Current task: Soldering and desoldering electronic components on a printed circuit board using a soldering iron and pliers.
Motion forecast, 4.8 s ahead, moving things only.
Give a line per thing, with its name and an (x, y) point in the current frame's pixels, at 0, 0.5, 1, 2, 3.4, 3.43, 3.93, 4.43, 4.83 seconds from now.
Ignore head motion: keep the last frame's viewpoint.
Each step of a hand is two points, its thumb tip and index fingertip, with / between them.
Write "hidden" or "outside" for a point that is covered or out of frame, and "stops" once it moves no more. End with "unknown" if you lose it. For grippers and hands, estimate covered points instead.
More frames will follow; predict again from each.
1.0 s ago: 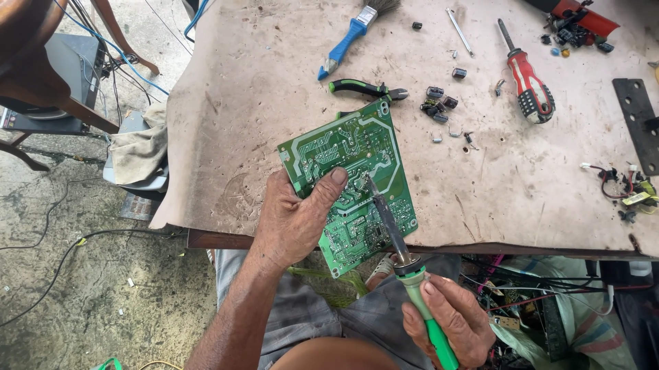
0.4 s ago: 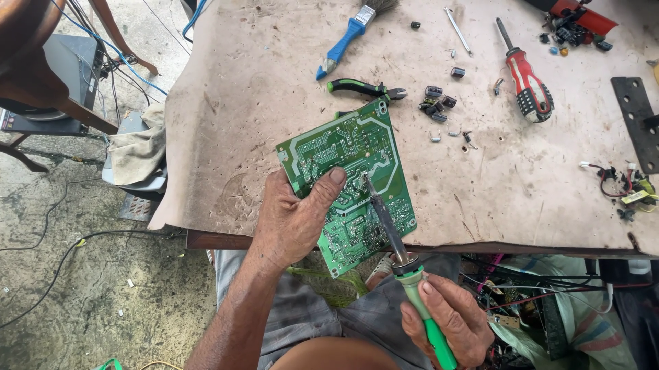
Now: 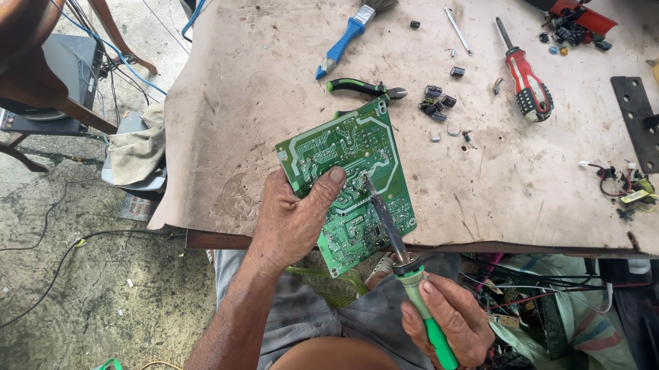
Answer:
green-handled soldering iron: (410, 273) (410, 274) (415, 275) (409, 273) (413, 269) (413, 269) (418, 265) (412, 265) (444, 286)
left hand: (339, 171)/(343, 177) (340, 170)/(340, 184) (339, 169)/(325, 199) (340, 169)/(319, 205) (338, 169)/(321, 202) (338, 170)/(315, 204) (337, 170)/(314, 204) (339, 169)/(309, 207) (336, 168)/(300, 209)
right hand: (404, 308)/(425, 287) (404, 311)/(426, 288) (408, 313)/(430, 291) (404, 310)/(426, 285) (412, 308)/(431, 280) (412, 308)/(431, 280) (421, 308)/(437, 277) (412, 300)/(429, 271) (443, 334)/(467, 302)

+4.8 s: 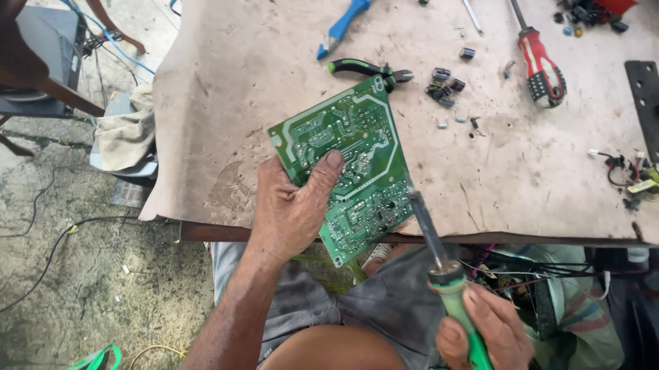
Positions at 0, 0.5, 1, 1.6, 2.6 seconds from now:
green and orange circuit board: (345, 170) (350, 165) (347, 166) (346, 189) (370, 193)
green-handled soldering iron: (448, 280) (502, 275) (537, 290) (601, 207) (543, 164)
left hand: (342, 159)/(302, 202) (336, 161)/(325, 144) (328, 155)/(329, 131) (371, 192)/(371, 172) (352, 275)/(371, 178)
right hand: (446, 327)/(472, 296) (519, 340)/(530, 302) (550, 332)/(562, 313) (608, 248)/(611, 221) (543, 191)/(549, 169)

